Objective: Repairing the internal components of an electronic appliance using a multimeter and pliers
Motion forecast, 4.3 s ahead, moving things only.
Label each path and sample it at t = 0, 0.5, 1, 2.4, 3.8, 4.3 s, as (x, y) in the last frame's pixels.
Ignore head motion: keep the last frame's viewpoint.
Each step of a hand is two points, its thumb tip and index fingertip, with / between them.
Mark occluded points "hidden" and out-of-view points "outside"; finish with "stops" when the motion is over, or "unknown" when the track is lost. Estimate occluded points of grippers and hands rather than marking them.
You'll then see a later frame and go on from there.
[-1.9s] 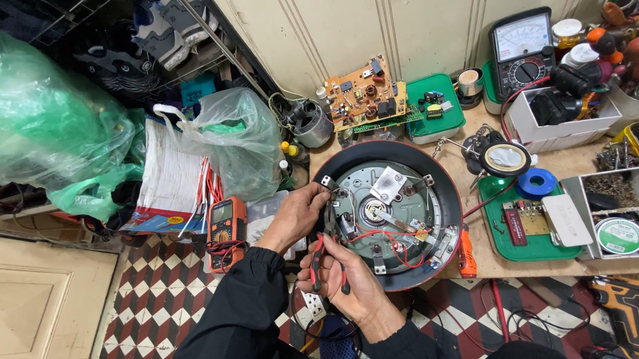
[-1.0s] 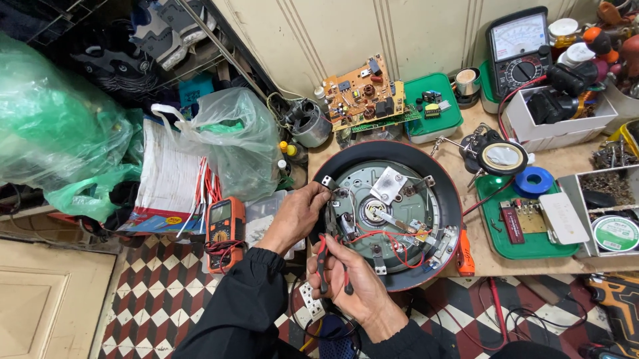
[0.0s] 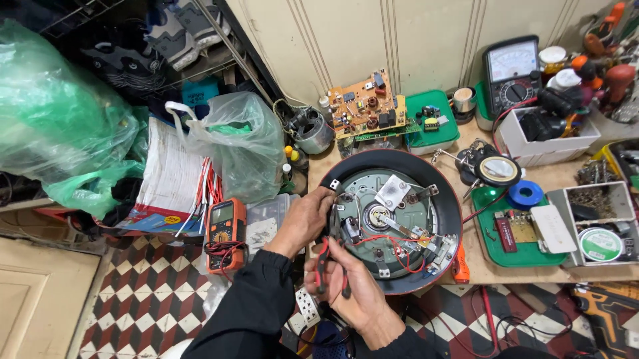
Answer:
red and black handled pliers: (330, 247) (377, 245) (381, 219) (371, 204) (375, 200) (373, 197)
round opened rice cooker: (389, 221) (384, 201) (379, 227) stops
left hand: (329, 200)/(332, 198) (332, 208)/(331, 189) (325, 208)/(341, 191) stops
right hand: (336, 241)/(318, 253) (369, 260)/(368, 273) (383, 235)/(391, 235) (366, 211)/(373, 226) (371, 206)/(379, 222) (376, 209)/(387, 222)

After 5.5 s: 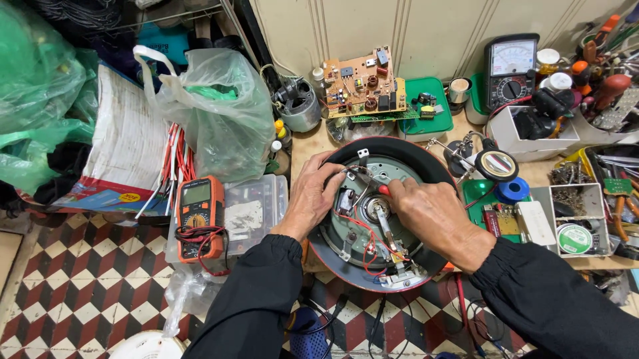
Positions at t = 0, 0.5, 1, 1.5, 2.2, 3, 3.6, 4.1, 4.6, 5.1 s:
red and black handled pliers: (377, 186) (367, 230) (351, 208) (348, 201) (342, 198) (345, 198) (346, 198) (347, 202) (353, 220) (355, 223)
round opened rice cooker: (382, 213) (383, 211) (388, 210) (388, 212) (389, 209) (391, 210) (393, 211) (394, 211) (398, 207) (399, 208)
right hand: (391, 198)/(401, 196) (365, 226)/(354, 235) (355, 217)/(341, 215) (350, 209)/(339, 206) (345, 197)/(324, 194) (347, 193)/(329, 200) (349, 196)/(334, 198) (348, 200)/(329, 203) (353, 221)/(332, 221) (356, 222)/(333, 225)

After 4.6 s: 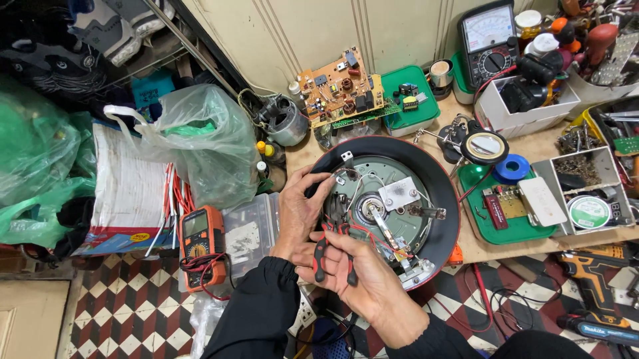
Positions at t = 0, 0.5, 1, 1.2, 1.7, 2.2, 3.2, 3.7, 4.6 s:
red and black handled pliers: (334, 233) (335, 236) (322, 213) (321, 211) (324, 209) (323, 209) (306, 206) (323, 213) (338, 208)
left hand: (332, 185)/(330, 177) (331, 183)/(330, 179) (327, 190)/(328, 180) (326, 189)/(326, 180) (325, 193)/(325, 181) (327, 193)/(326, 183) (317, 173)/(320, 168) (315, 186)/(315, 173) (323, 188)/(325, 184)
right hand: (333, 235)/(315, 237) (335, 236)/(316, 241) (321, 216)/(307, 217) (322, 214)/(308, 213) (326, 206)/(312, 213) (325, 206)/(311, 212) (313, 193)/(302, 202) (324, 207)/(307, 218) (342, 203)/(334, 209)

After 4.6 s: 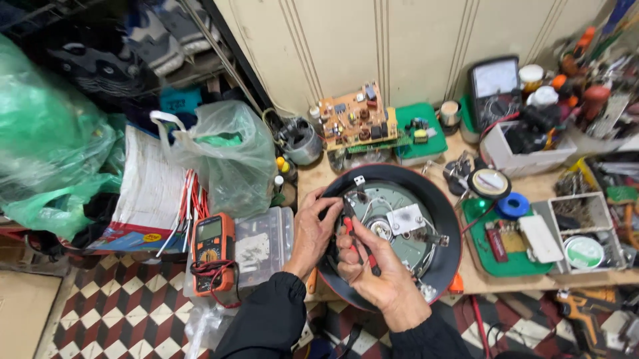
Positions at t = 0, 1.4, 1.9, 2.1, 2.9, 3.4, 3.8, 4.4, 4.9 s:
red and black handled pliers: (353, 226) (465, 225) (458, 226) (457, 226) (482, 227) (490, 231) (485, 230) (475, 236) (470, 240)
left hand: (340, 207)/(341, 204) (345, 203)/(352, 193) (345, 205)/(352, 195) (344, 206)/(352, 195) (320, 200)/(327, 187) (333, 213)/(335, 208) (333, 266)/(326, 233) (317, 236)/(321, 243) (314, 241)/(313, 237)
right hand: (357, 222)/(349, 226) (457, 226)/(446, 237) (452, 227)/(440, 239) (451, 227)/(440, 238) (470, 226)/(460, 233) (476, 229)/(467, 236) (475, 230)/(464, 238) (466, 238)/(457, 246) (462, 241)/(454, 247)

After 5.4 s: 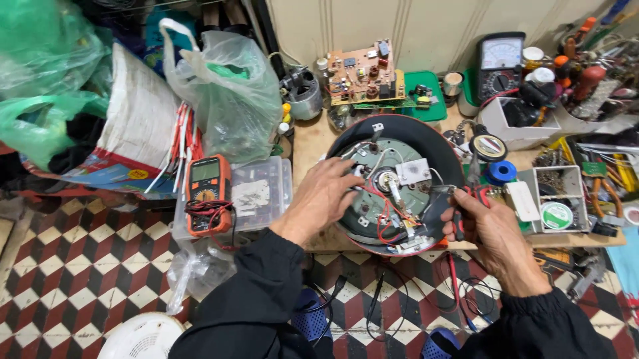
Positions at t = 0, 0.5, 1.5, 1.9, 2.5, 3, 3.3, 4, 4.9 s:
red and black handled pliers: (471, 193) (475, 261) (596, 195) (630, 170) (625, 174) stops
round opened rice cooker: (395, 184) (395, 168) stops
black multimeter probe: (378, 289) (378, 289) (378, 289) (378, 289) (378, 289) (378, 289) (378, 289) (378, 289) (439, 272)
left hand: (353, 197)/(360, 184) (355, 154)/(369, 141) (333, 156)/(332, 135) (323, 161)/(323, 137) (320, 166)/(320, 148) (324, 162)/(329, 150) (330, 173)/(337, 163) (276, 158)/(273, 123) (303, 164)/(303, 135)
right hand: (462, 192)/(454, 200) (503, 259)/(466, 262) (578, 197)/(594, 208) (618, 171)/outside (623, 174)/(625, 174) (519, 172)/(518, 163) (464, 243)/(460, 243) (361, 315)/(356, 294) (452, 276)/(449, 283)

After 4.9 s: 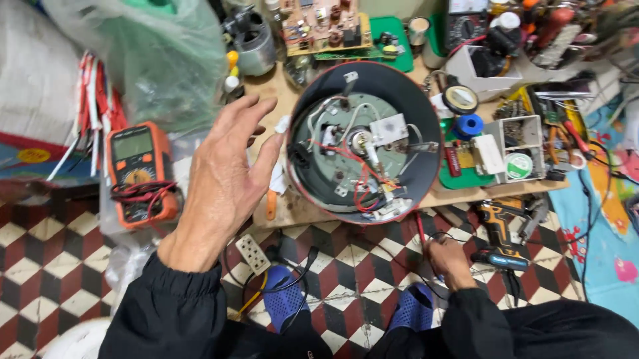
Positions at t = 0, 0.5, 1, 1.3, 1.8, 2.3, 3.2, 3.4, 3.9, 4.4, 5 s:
red multimeter probe: (420, 227) (430, 232) (485, 226) (433, 168) (308, 186) (309, 161) (313, 152) (309, 154) (314, 158) (317, 162) (320, 163)
black multimeter probe: (412, 239) (441, 231) (530, 244) (509, 179) (512, 166) (462, 171) (404, 146) (406, 146) (403, 145) (403, 146) (403, 158)
left hand: (276, 143)/(272, 105) (368, 161)/(383, 136) (478, 199)/(466, 183) (463, 164)/(467, 154) (314, 161)/(335, 148) (316, 156)/(320, 145) (341, 144)/(339, 138) (341, 143)/(337, 137) (338, 152)/(342, 145) stops
right hand: (430, 244)/(428, 252) (431, 240)/(436, 243) (479, 241)/(482, 246) (461, 183)/(443, 169) (524, 128)/(501, 100) (426, 128)/(409, 122) (368, 136)/(367, 134) (370, 138)/(370, 138) (371, 139)/(370, 139) stops

